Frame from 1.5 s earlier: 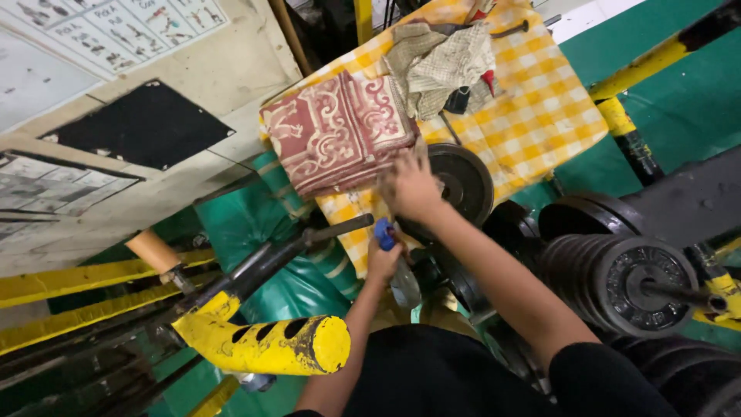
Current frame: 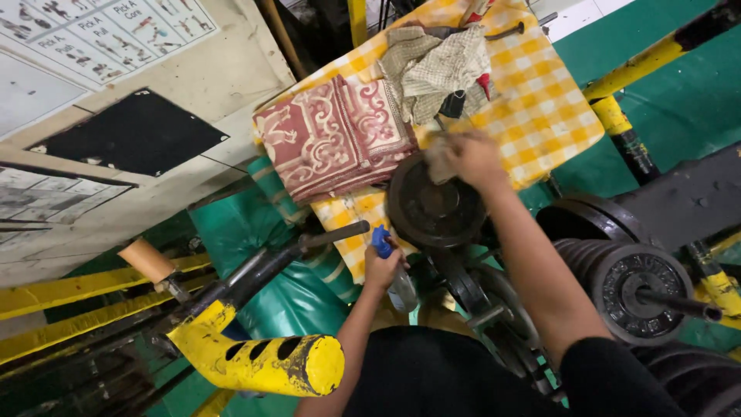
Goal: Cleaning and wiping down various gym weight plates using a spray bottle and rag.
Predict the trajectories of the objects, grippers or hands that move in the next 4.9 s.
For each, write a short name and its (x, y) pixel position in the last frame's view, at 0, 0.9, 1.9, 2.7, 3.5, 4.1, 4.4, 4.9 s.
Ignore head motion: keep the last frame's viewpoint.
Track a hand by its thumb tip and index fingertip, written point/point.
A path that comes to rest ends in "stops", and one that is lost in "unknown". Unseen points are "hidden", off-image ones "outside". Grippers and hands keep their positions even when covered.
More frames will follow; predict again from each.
clear spray bottle with blue nozzle: (394, 270) (394, 269) (393, 272) (389, 265) (392, 271) (393, 266) (394, 276) (364, 182)
brownish-grey rag: (442, 160) (439, 208) (452, 159) (423, 247) (473, 206) (386, 155) (375, 212) (375, 212)
left hand: (400, 248)/(396, 244) (399, 248)/(396, 244) (399, 248)/(397, 246) (393, 248)/(381, 232) (398, 250)/(395, 243) (404, 250)/(398, 242) (411, 268)/(406, 260) (381, 162)/(368, 157)
right hand: (442, 153)/(439, 137) (405, 226)/(412, 203) (446, 149)/(443, 140) (439, 232)/(440, 222) (467, 224)/(474, 209) (393, 169)/(393, 142) (426, 192)/(431, 177) (464, 256)/(475, 243)

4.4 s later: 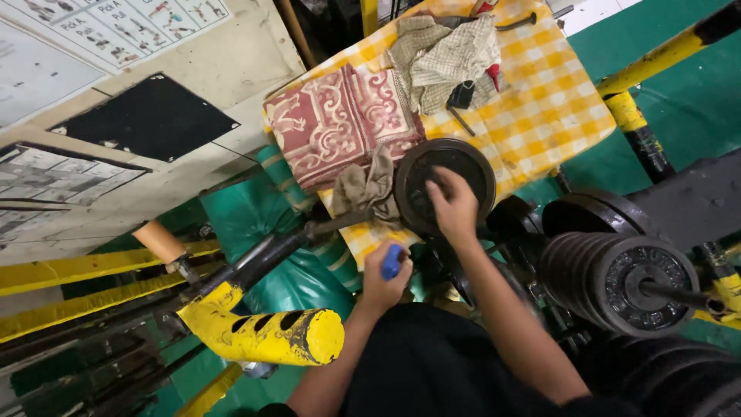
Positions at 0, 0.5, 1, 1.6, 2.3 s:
clear spray bottle with blue nozzle: (394, 269) (367, 175) (366, 185) (377, 186) (377, 186)
small black weight plate: (445, 186) (445, 186) (445, 186) (451, 191) (443, 203)
left hand: (411, 261)/(406, 253) (384, 155)/(371, 149) (393, 176)/(361, 153) (404, 221)/(340, 192) (407, 228)/(395, 240)
right hand: (428, 187)/(433, 172) (464, 252)/(476, 238) (468, 218)/(470, 214) (472, 207)/(470, 202) (458, 221)/(458, 217)

